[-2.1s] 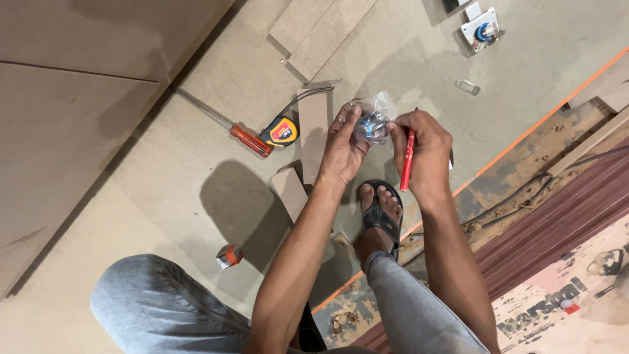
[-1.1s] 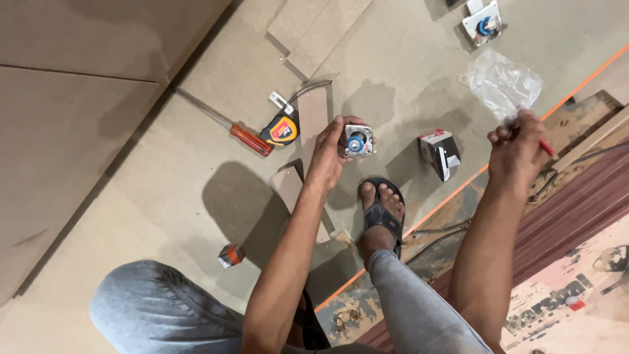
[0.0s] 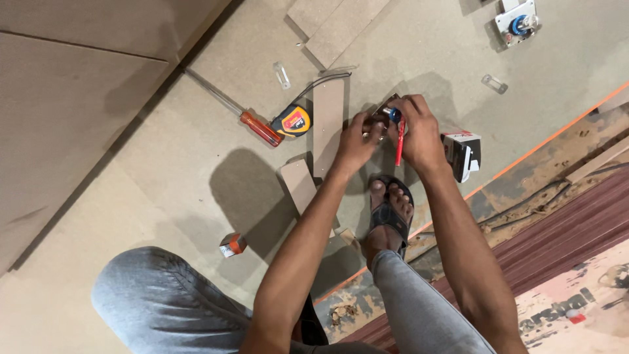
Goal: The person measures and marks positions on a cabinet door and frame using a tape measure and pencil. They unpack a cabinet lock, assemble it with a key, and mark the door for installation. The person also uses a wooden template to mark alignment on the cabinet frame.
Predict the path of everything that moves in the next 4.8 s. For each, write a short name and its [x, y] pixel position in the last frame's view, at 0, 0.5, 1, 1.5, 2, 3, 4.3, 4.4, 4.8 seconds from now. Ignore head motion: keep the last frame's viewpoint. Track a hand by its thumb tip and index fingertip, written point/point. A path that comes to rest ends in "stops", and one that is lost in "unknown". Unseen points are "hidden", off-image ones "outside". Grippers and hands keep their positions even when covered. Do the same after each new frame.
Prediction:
red pencil: [400, 141] [411, 132] [423, 118] [421, 115] [426, 118] [423, 134] [415, 138] [415, 135] [376, 154]
square metal cabinet lock: [383, 112] [376, 111] [375, 93] [380, 94] stops
blue lock ring: [393, 115] [403, 105] [404, 84] stops
small metal strike plate: [282, 75] [282, 75] [282, 75] [276, 70] [287, 68] [402, 113] stops
yellow and black tape measure: [293, 121] [293, 121] [293, 121] [293, 121] [293, 121] [293, 121] [291, 119] [289, 120] [333, 142]
left hand: [378, 125]/[373, 113] [374, 113]/[368, 118] [375, 97]/[365, 97] [290, 80]/[276, 79] [290, 78]/[277, 79] [368, 134]/[366, 121] [309, 128]/[281, 103] [313, 130]/[284, 108] [334, 135]/[330, 124]
right hand: [392, 125]/[392, 102] [398, 116]/[402, 95] [416, 97]/[421, 80] [420, 96]/[415, 77] [424, 99]/[419, 81] [420, 114]/[422, 101] [398, 117]/[400, 112] [399, 117]/[399, 110] [358, 138]/[353, 128]

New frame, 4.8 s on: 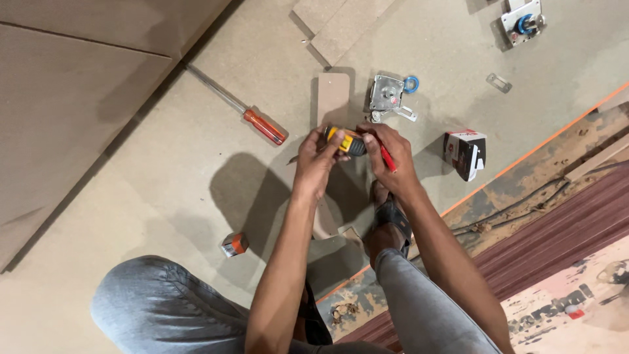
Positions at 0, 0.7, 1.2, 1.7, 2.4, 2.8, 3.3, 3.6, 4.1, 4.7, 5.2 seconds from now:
red pencil: [385, 154] [409, 135] [393, 145] [429, 130] [439, 127] [450, 116] [450, 115] [438, 121] [449, 141] [429, 149] [417, 150]
square metal cabinet lock: [386, 93] [386, 93] [386, 93] [386, 93] [388, 95] [391, 96] [402, 125] [388, 124] [368, 101] [372, 94] [381, 102]
pair of silver keys: [375, 117] [375, 117] [389, 115] [426, 108] [439, 104] [444, 103] [458, 79] [447, 82] [463, 106] [437, 114] [424, 115]
yellow and black tape measure: [344, 143] [381, 161] [379, 172] stops
left hand: [341, 135]/[336, 124] [386, 163]/[373, 146] [372, 133]/[371, 126] [393, 130]/[394, 122] [382, 114]/[381, 76] [384, 120]/[386, 77] [417, 144]/[396, 86] [403, 130]/[384, 92] [374, 120]/[378, 100] [372, 107]/[382, 91] [382, 110]/[380, 88]
right hand: [367, 138]/[362, 128] [404, 118]/[402, 106] [387, 134]/[392, 122] [411, 125]/[414, 113] [417, 116]/[416, 114] [434, 96]/[431, 96] [433, 90]/[429, 92] [421, 94]/[419, 98] [427, 117]/[429, 112] [404, 123]/[411, 120] [398, 119]/[402, 129]

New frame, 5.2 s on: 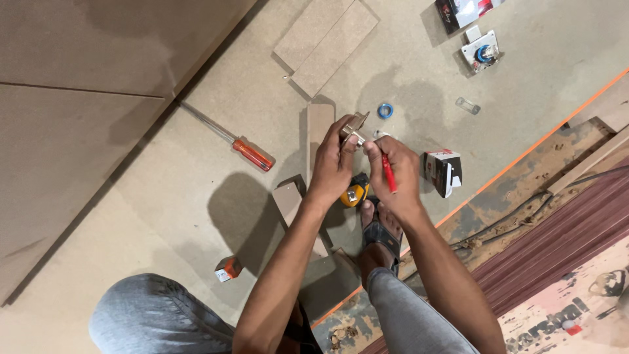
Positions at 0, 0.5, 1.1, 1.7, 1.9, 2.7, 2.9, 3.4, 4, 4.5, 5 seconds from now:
red pencil: [387, 170] [388, 172] [389, 176] [394, 159] [395, 157] [388, 160] [375, 168] [374, 161] [388, 164] [428, 146] [430, 153]
square metal cabinet lock: [353, 128] [356, 130] [356, 130] [354, 118] [358, 117] [354, 117] [352, 116] [347, 119] [338, 116] [366, 140] [373, 156]
left hand: [354, 136]/[351, 116] [354, 134]/[352, 123] [355, 135]/[352, 127] [350, 125]/[356, 110] [353, 124]/[359, 109] [350, 124]/[353, 106] [350, 123]/[354, 111] [342, 121]/[353, 122] [338, 119]/[342, 120] [362, 137]/[361, 141] [365, 161]/[355, 148]
right hand: [368, 143]/[372, 151] [367, 145]/[371, 152] [368, 145]/[370, 154] [363, 141]/[365, 151] [360, 143]/[368, 148] [356, 143]/[367, 151] [359, 147]/[367, 143] [347, 144]/[364, 137] [367, 139]/[378, 150] [419, 131]/[426, 132] [423, 138]/[423, 133]

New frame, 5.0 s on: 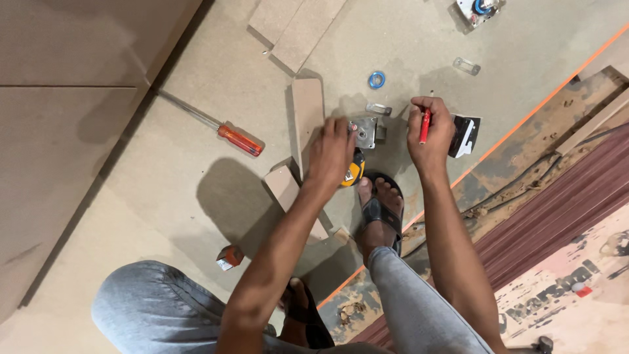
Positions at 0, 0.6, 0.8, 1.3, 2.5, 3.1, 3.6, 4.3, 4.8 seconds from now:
red pencil: [426, 123] [414, 150] [382, 154] [322, 98] [401, 138] [395, 157] [396, 161] [398, 165] [400, 165]
square metal cabinet lock: [365, 132] [358, 138] [358, 138] [358, 138] [358, 138] [359, 155] [356, 163] [362, 160] [362, 163]
yellow and black tape measure: [353, 170] [322, 159] [314, 157] [299, 148] [334, 132] [338, 156] [333, 171] [343, 158] [339, 161]
wooden template strip: [309, 120] [304, 122] [299, 116] [281, 114] [283, 108] stops
left hand: [358, 138]/[347, 125] [330, 171]/[311, 141] [320, 166]/[302, 138] [301, 156]/[291, 131] [336, 138]/[338, 126] [344, 161]/[341, 145] [340, 174]/[335, 160] [346, 165]/[342, 151] [339, 171]/[342, 153]
right hand: [418, 107]/[417, 102] [406, 132]/[402, 128] [370, 132]/[370, 121] [327, 106]/[315, 78] [391, 128]/[388, 121] [385, 147]/[383, 141] [385, 152]/[383, 146] [389, 161]/[387, 153] [391, 160]/[388, 152]

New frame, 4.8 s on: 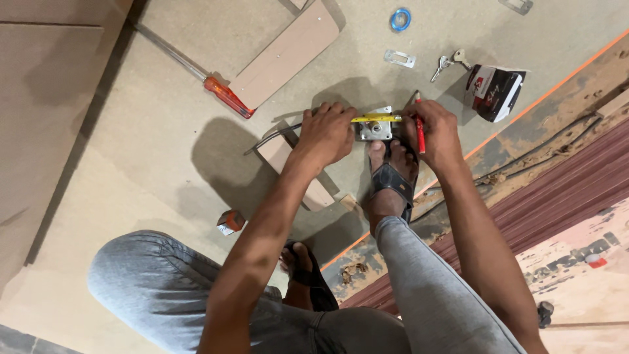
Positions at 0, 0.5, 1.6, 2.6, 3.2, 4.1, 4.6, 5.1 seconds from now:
red pencil: [420, 128] [424, 123] [426, 125] [426, 124] [426, 124] [424, 127] [426, 136] [427, 139]

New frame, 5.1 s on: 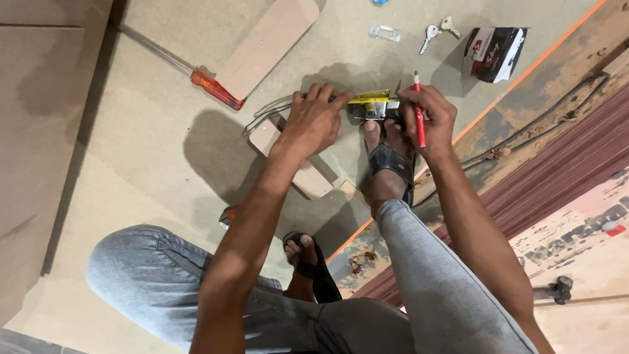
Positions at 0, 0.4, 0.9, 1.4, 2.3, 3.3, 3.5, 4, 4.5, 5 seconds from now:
yellow and black tape measure: [345, 102] [345, 102] [345, 102] [344, 103] [336, 113] stops

